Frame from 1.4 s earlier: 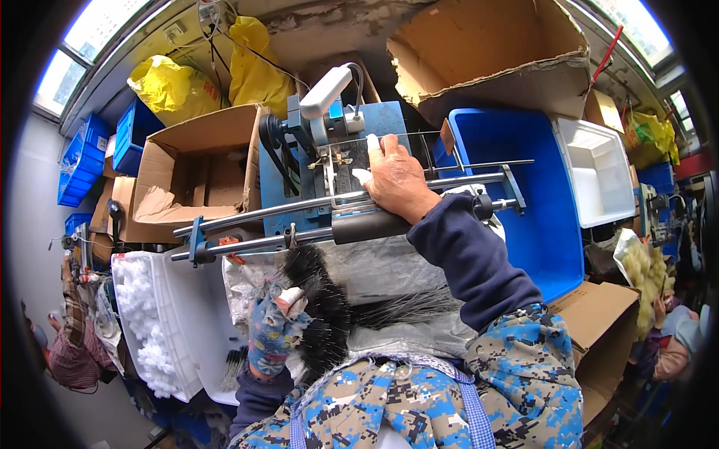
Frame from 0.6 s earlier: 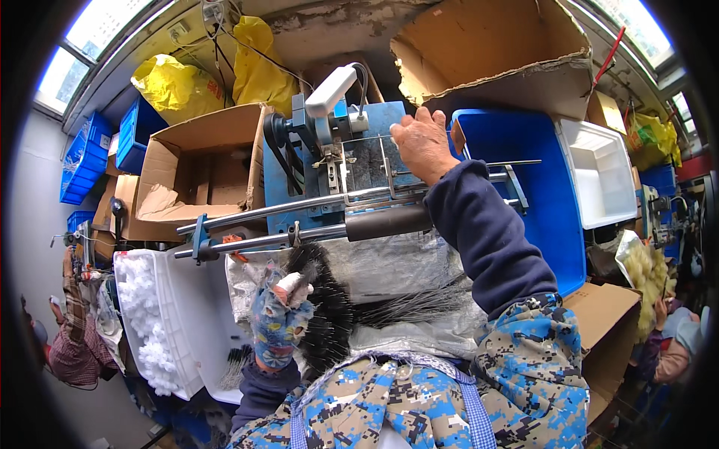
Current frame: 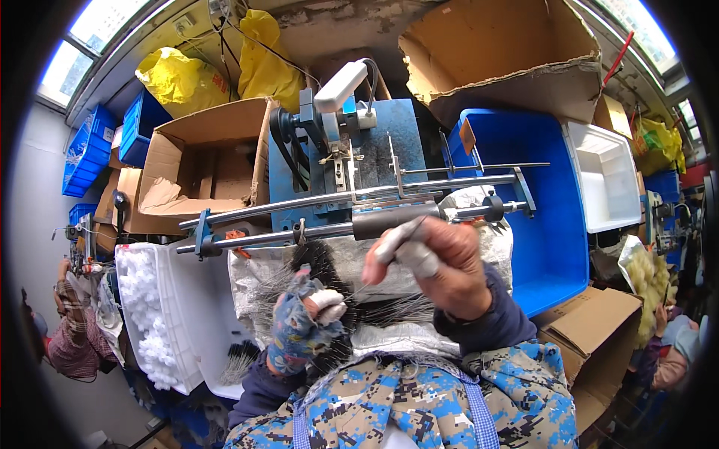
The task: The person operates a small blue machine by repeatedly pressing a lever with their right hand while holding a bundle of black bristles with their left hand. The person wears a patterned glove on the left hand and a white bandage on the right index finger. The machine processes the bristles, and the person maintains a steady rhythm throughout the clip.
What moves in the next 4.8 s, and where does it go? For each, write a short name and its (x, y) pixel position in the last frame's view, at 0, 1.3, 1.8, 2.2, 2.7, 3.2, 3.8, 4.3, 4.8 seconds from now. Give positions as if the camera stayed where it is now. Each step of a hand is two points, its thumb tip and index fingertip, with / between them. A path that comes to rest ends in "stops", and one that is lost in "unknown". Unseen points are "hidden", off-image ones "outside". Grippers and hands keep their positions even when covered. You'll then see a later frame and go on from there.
thin wire brush with black bristles: (393, 253) (418, 136) (418, 135) (418, 136) (418, 137) (417, 132) (404, 133) (402, 134) (430, 178)
left hand: (336, 309)/(332, 294) (320, 316)/(315, 295) (320, 306)/(315, 289) (326, 307)/(318, 285) (327, 305)/(318, 283) (324, 301)/(320, 286) (328, 305)/(327, 290) (313, 306)/(309, 291) (269, 292)/(262, 282)
right hand: (400, 256)/(381, 256) (374, 146)/(370, 142) (376, 146)/(372, 141) (376, 146)/(371, 141) (376, 146)/(371, 140) (369, 145)/(367, 141) (376, 175)/(390, 140) (380, 179)/(388, 147) (444, 195)/(439, 192)

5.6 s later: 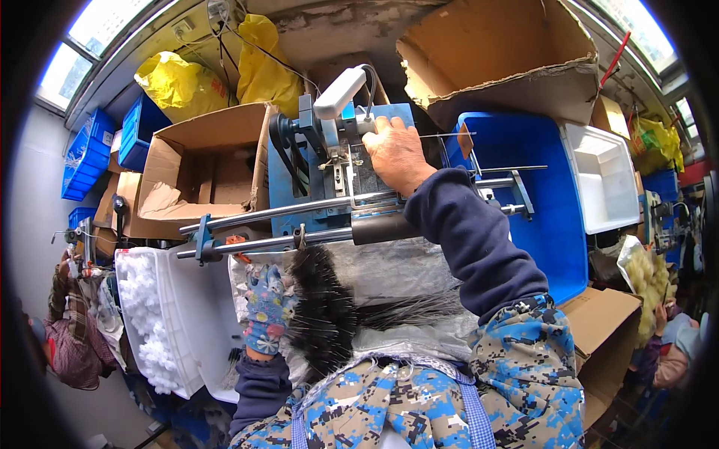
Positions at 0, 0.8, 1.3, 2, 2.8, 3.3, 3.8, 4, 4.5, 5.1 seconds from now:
sliding machine carriage with grey roller handle: (394, 227) (394, 227) (371, 232) (391, 229) (391, 229) (391, 229) (391, 229) (391, 229) (388, 229) (340, 235)
thin wire brush with black bristles: (419, 136) (417, 137) (389, 140) (398, 139) hidden hidden hidden hidden hidden hidden
thin wire brush with black bristles: hidden hidden hidden hidden (452, 201) (401, 170) (412, 140) (412, 139) (403, 139) (370, 142)
left hand: (289, 296)/(284, 276) (288, 299)/(285, 281) (308, 301)/(306, 290) (314, 299)/(304, 284) (310, 309)/(303, 302) (288, 295)/(281, 278) (288, 293)/(286, 279) (293, 294)/(296, 284) (296, 308)/(297, 301) (308, 307)/(299, 292)
right hand: (375, 151)/(371, 147) (371, 152)/(372, 138) (358, 181)/(373, 146) (411, 147)/(409, 140) (456, 198)/(452, 185) (404, 176)/(395, 160) (367, 153)/(364, 148) (366, 153)/(361, 148) (378, 169)/(386, 142) (333, 184)/(350, 149)

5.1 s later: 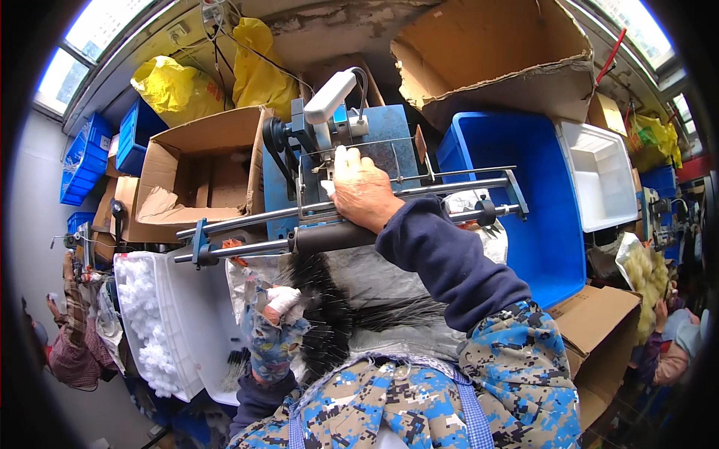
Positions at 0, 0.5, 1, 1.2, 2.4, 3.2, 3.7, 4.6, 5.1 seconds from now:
sliding machine carriage with grey roller handle: (335, 237) (385, 229) (385, 229) (385, 229) (387, 231) (370, 233) (388, 231) stops
thin wire brush with black bristles: (365, 144) (396, 141) hidden hidden hidden hidden hidden hidden hidden
thin wire brush with black bristles: hidden hidden (324, 297) (428, 203) (399, 141) (383, 143) (404, 163) hidden hidden
left hand: (303, 309)/(295, 294) (298, 295)/(293, 285) (326, 306)/(319, 284) (310, 306)/(301, 287) (298, 304)/(299, 295) (298, 304)/(295, 291) (271, 298)/(266, 290) (288, 284)/(284, 269) (309, 304)/(305, 283)
right hand: (329, 185)/(345, 151) (405, 149)/(405, 140) (344, 300)/(332, 284) (405, 218)/(386, 215) (374, 167)/(379, 142) (363, 187)/(373, 154) (426, 175)/(425, 174) (366, 153)/(364, 150) (359, 153)/(358, 149)

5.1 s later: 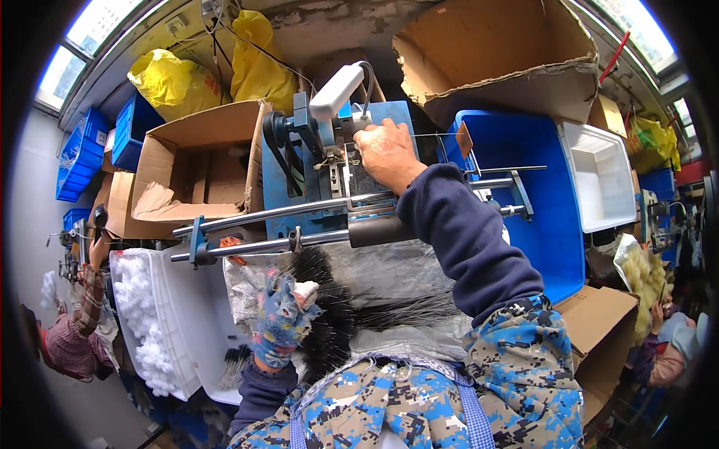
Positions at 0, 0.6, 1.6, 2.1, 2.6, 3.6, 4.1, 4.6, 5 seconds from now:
sliding machine carriage with grey roller handle: (391, 230) (390, 229) (392, 229) (392, 229) (392, 229) (392, 229) (389, 229) (348, 235) (392, 229)
thin wire brush with black bristles: hidden hidden hidden (331, 295) (422, 136) (413, 135) (405, 137) (375, 141) (404, 138)
left hand: (310, 304)/(306, 282) (309, 309)/(300, 281) (317, 308)/(311, 286) (330, 300)/(322, 282) (289, 297)/(288, 279) (323, 322)/(320, 297) (335, 317)/(333, 295) (318, 312)/(313, 295) (315, 307)/(306, 286)
right hand: (363, 149)/(362, 145) (378, 179)/(391, 145) (413, 147)/(413, 135) (357, 291)/(349, 278) (373, 151)/(370, 149) (361, 148)/(360, 143) (377, 180)/(391, 144) (344, 185)/(359, 146) (416, 143)/(415, 134)

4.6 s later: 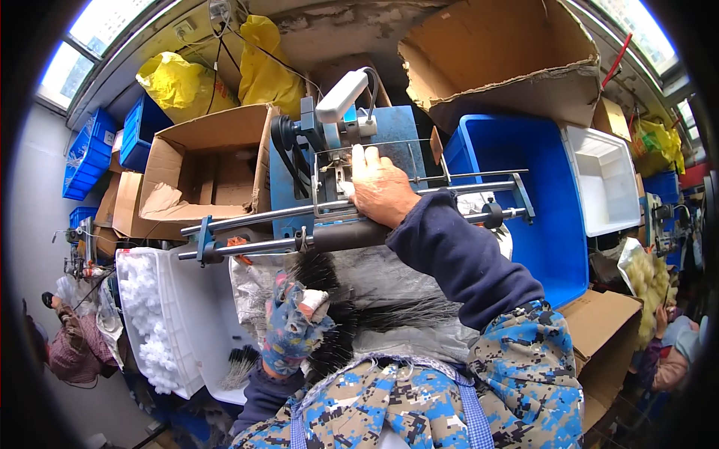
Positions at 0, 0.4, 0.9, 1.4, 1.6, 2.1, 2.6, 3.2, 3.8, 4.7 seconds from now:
sliding machine carriage with grey roller handle: (353, 236) (396, 230) (396, 230) (396, 230) (396, 230) (396, 230) (396, 230) (396, 230) (387, 232) (396, 230)
thin wire brush with black bristles: (380, 144) (408, 141) hidden hidden hidden hidden hidden hidden hidden hidden
thin wire brush with black bristles: hidden hidden (339, 298) (337, 295) (440, 172) (421, 142) (422, 142) (418, 139) (405, 141) (409, 141)
left hand: (322, 311)/(318, 294) (319, 307)/(310, 286) (331, 306)/(326, 288) (349, 311)/(343, 293) (311, 301)/(303, 280) (291, 298)/(283, 277) (316, 307)/(319, 285) (305, 298)/(309, 278) (316, 307)/(320, 280) (304, 297)/(315, 276)
right hand: (349, 187)/(364, 149) (420, 146)/(420, 137) (368, 293)/(358, 282) (358, 292)/(342, 281) (428, 177)/(416, 172) (377, 151)/(373, 148) (375, 151)/(372, 148) (371, 151)/(369, 147) (376, 182)/(391, 146) (425, 149)/(422, 143)

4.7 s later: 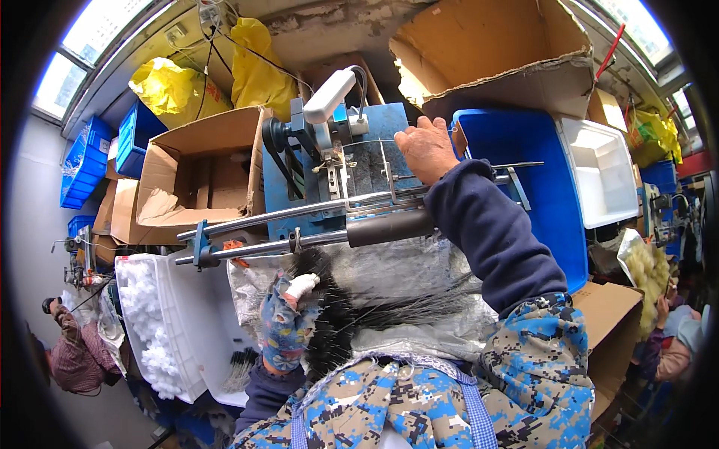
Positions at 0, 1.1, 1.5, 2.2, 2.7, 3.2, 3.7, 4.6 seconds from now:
sliding machine carriage with grey roller handle: (390, 228) (390, 228) (390, 228) (382, 230) (331, 239) (386, 229) stops
thin wire brush with black bristles: hidden (406, 141) (406, 143) (397, 140) (359, 144) (394, 140) hidden hidden
thin wire brush with black bristles: hidden hidden hidden hidden hidden hidden (339, 298) (392, 214)
left hand: (298, 300)/(308, 280) (302, 300)/(303, 287) (307, 299)/(310, 286) (324, 297)/(326, 283) (318, 300)/(321, 288) (308, 288)/(306, 277) (340, 305)/(333, 290) (322, 304)/(319, 293)
right hand: (411, 148)/(408, 142) (360, 155)/(360, 150) (358, 155)/(358, 150) (373, 186)/(383, 148) (324, 190)/(339, 153) (407, 147)/(406, 142) (351, 288)/(344, 283) (396, 211)/(377, 211)

